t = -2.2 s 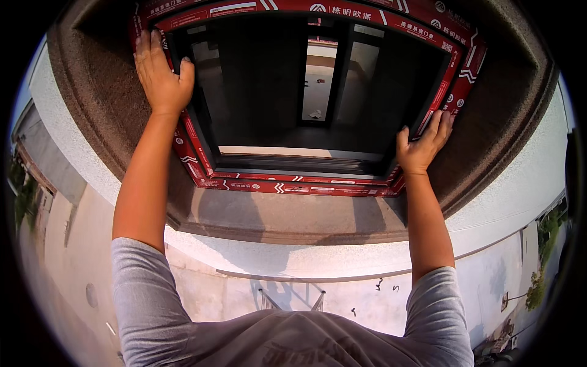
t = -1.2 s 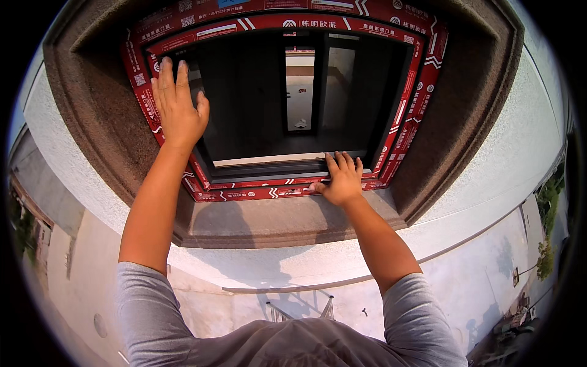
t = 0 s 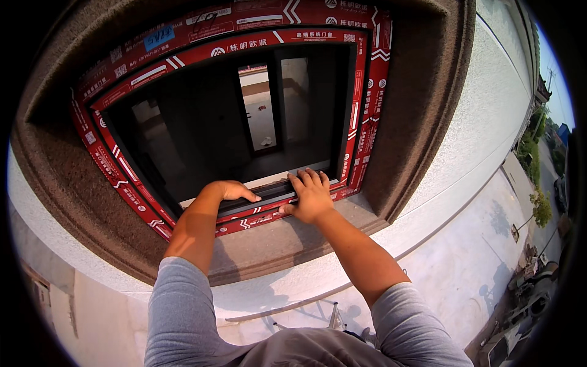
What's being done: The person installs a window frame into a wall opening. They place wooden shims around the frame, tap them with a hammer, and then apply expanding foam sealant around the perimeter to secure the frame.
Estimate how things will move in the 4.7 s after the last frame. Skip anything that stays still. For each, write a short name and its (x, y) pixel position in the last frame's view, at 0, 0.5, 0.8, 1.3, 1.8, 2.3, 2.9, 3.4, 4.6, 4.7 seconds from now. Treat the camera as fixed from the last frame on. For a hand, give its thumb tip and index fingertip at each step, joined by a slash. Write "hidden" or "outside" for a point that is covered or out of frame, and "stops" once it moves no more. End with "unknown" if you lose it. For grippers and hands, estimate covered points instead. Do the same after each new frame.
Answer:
left hand: (259, 201)/(252, 201) (259, 201)/(253, 200) (259, 201)/(253, 200) (259, 199)/(244, 194) (262, 222)/(243, 193) (257, 221)/(240, 192) (250, 220)/(236, 193) stops

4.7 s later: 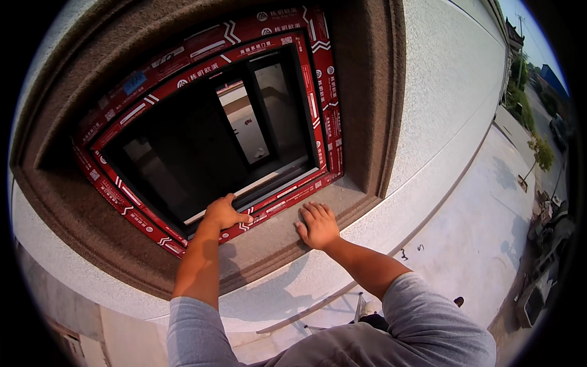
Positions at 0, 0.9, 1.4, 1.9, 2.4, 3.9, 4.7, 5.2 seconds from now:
left hand: (251, 221)/(234, 197) (251, 220)/(233, 198) (251, 220)/(233, 197) (251, 220)/(234, 197) (254, 219)/(237, 196) (247, 226)/(224, 221) (230, 240)/(212, 222) (230, 237)/(212, 222)
right hand: (300, 223)/(303, 208) (300, 222)/(303, 209) (300, 222)/(303, 209) (301, 222)/(304, 209) (310, 203)/(314, 188) (308, 196)/(336, 165) stops

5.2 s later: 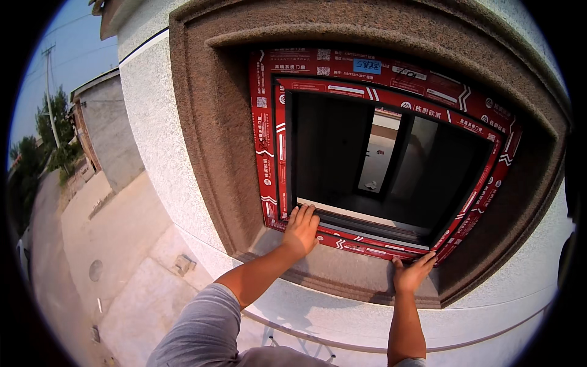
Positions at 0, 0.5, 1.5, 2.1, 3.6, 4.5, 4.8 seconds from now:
window frame with red protective tape: (381, 158) (381, 158) (391, 172) (383, 158) (373, 160) (370, 162) (380, 157)
left hand: (317, 239)/(315, 217) (317, 229)/(316, 213) (308, 228)/(312, 205) (307, 231)/(309, 208) (318, 229)/(315, 212) (314, 234)/(311, 211) (313, 234)/(313, 209)

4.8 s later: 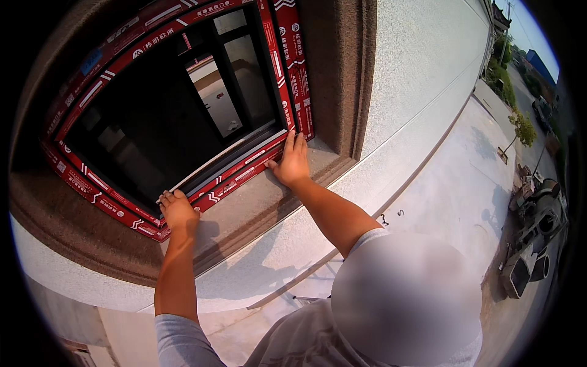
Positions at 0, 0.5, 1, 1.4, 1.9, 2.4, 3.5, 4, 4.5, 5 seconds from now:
window frame with red protective tape: (183, 106) (182, 115) (182, 114) (185, 103) (177, 124) (161, 122) (161, 129) (186, 117) stops
bunch of wooden shims: hidden hidden hidden (383, 246) (383, 246) (383, 246) (372, 246) (323, 199) (232, 199) (234, 203)
left hand: (197, 211)/(177, 195) (197, 211)/(177, 195) (196, 210)/(175, 194) (198, 210)/(176, 192) (183, 215)/(167, 197) (169, 217)/(150, 195) (159, 215)/(142, 190) (193, 216)/(172, 195) (198, 209)/(180, 196) (193, 207)/(181, 196)
right hand: (269, 162)/(294, 130) (269, 162)/(296, 130) (279, 165)/(295, 136) (362, 255)/(367, 249) (386, 277)/(388, 279) (363, 270)/(372, 270) (363, 261)/(364, 262) (322, 220)/(321, 203) (251, 207)/(247, 182) (255, 200)/(252, 194)

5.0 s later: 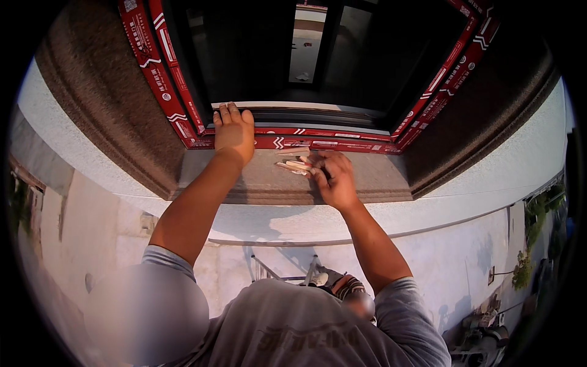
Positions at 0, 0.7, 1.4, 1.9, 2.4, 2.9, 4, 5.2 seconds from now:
window frame with red protective tape: (303, 48) (302, 45) (303, 44) (301, 43) (303, 39) (307, 39) (305, 47) (314, 42)
bunch of wooden shims: (295, 161) (293, 160) (310, 166) stops
wooden shim: hidden hidden (291, 169) (291, 169) hidden hidden (280, 165) (215, 156)
left hand: (245, 134)/(240, 116) (246, 133)/(240, 117) (246, 138)/(239, 115) (268, 141)/(253, 113) (367, 149)/(362, 128) (367, 148)/(362, 129) (315, 181)/(306, 170) (212, 182)/(211, 166)
right hand: (314, 172)/(316, 164) (314, 172)/(311, 163) (381, 172)/(384, 168) (380, 172)/(381, 164) (375, 174)/(378, 163) (374, 170)/(376, 161) (376, 165)/(381, 158) (276, 131)/(284, 114)

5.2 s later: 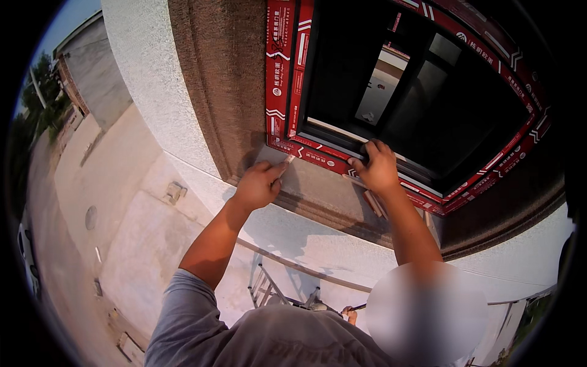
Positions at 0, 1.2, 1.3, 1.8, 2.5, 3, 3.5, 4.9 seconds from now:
window frame with red protective tape: (408, 96) (401, 93) (401, 93) (407, 94) (399, 90) (395, 88) (405, 92) (410, 92)
wooden shim: (287, 161) (285, 159) (284, 159) (287, 157) (276, 156) (275, 156) (274, 155) hidden
left hand: (279, 182)/(284, 169) (279, 180)/(279, 168) (282, 177)/(282, 163) (282, 176)/(285, 159) (265, 175)/(277, 161) (272, 174)/(277, 160) (271, 174)/(276, 160) (409, 194)/(411, 171)
right hand: (353, 161)/(363, 149) (301, 146)/(317, 139) (301, 146)/(316, 138) (299, 145)/(310, 137) (294, 146)/(303, 135) (294, 146)/(302, 131) (351, 185)/(356, 185) (420, 223)/(421, 219)

